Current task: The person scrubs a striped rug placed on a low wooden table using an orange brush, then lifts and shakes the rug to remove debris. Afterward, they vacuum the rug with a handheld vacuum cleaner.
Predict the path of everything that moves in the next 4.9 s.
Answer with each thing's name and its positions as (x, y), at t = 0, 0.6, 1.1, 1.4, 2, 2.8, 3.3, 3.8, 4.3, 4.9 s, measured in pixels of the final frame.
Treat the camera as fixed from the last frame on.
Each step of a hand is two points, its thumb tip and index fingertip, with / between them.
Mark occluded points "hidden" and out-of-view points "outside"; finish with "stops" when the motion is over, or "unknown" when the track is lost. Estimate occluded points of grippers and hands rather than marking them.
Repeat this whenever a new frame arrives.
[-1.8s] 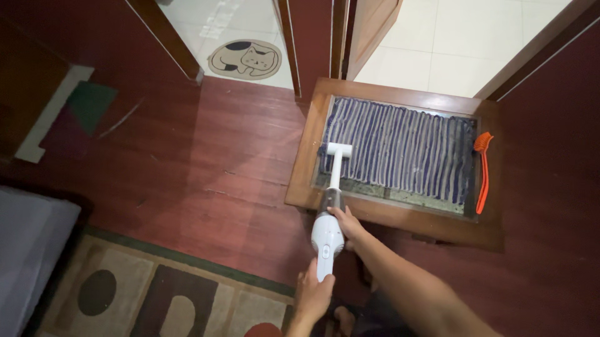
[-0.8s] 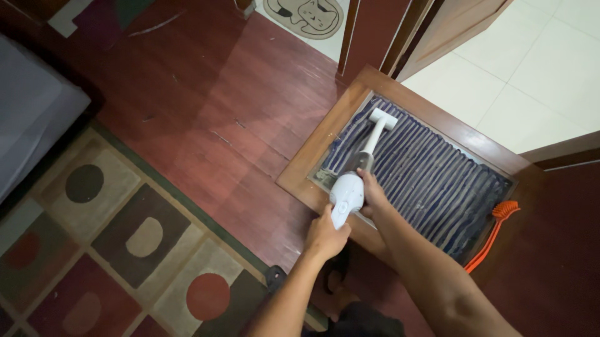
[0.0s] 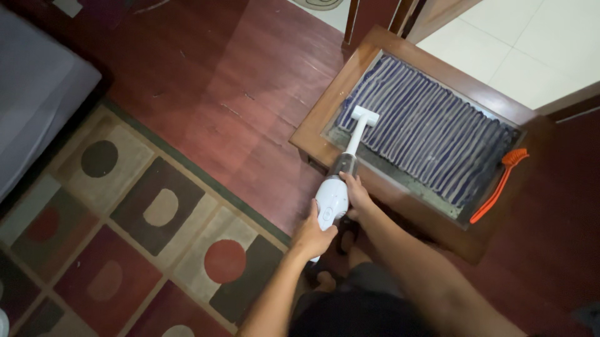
white handheld vacuum cleaner: (337, 181) (342, 187) (386, 146) (398, 135) (398, 144) (383, 175) (375, 200) (372, 207) (410, 162) (413, 154)
left hand: (333, 229)/(309, 198) (337, 242)/(316, 200) (382, 196)/(363, 157) (397, 177)/(377, 143) (396, 187)/(378, 150) (379, 228)/(361, 185) (372, 256)/(353, 209) (368, 263)/(351, 218) (413, 210)/(393, 171) (415, 197)/(396, 160)
right hand: (341, 173)/(343, 170) (347, 178)/(345, 177) (390, 140)/(386, 143) (401, 129)/(399, 133) (401, 138)/(398, 140) (387, 168)/(382, 171) (378, 191)/(376, 189) (375, 198)/(375, 195) (413, 155)/(410, 155) (417, 148)/(421, 151)

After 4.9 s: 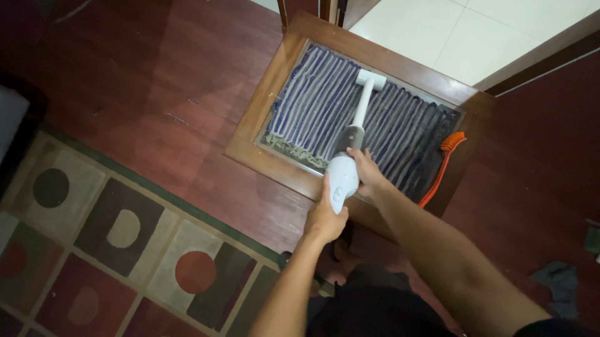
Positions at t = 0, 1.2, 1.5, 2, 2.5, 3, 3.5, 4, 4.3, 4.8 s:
white handheld vacuum cleaner: (344, 158) (305, 258) (298, 262) (321, 210) (322, 205) (304, 240) (294, 283) (331, 243) (358, 202) (372, 187)
left hand: (345, 210)/(322, 171) (302, 336)/(274, 284) outside/(270, 289) (322, 274)/(294, 229) (325, 269)/(297, 225) (303, 312)/(278, 266) outside/(266, 312) (324, 316)/(304, 268) (357, 268)/(337, 221) (376, 249)/(352, 205)
right hand: (349, 150)/(360, 148) (313, 239)/(314, 232) (306, 244)/(308, 236) (325, 195)/(326, 192) (327, 196)/(330, 189) (310, 228)/(312, 219) (299, 266)/(303, 254) (337, 228)/(341, 218) (362, 190)/(363, 183) (376, 177)/(377, 172)

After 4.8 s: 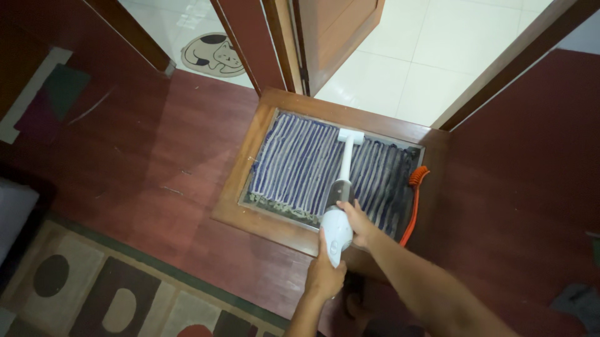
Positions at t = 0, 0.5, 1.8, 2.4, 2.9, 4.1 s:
white handheld vacuum cleaner: (336, 211) (324, 245) (294, 333) (330, 254) (344, 223) (320, 290)
left hand: (342, 265)/(316, 227) (327, 305)/(302, 264) outside (334, 319)/(307, 275) (350, 277)/(322, 239) outside/(296, 316)
right hand: (340, 203)/(346, 200) (327, 235)/(331, 229) (299, 316)/(303, 306) (333, 243)/(335, 239) (347, 214)/(351, 210) (324, 276)/(335, 267)

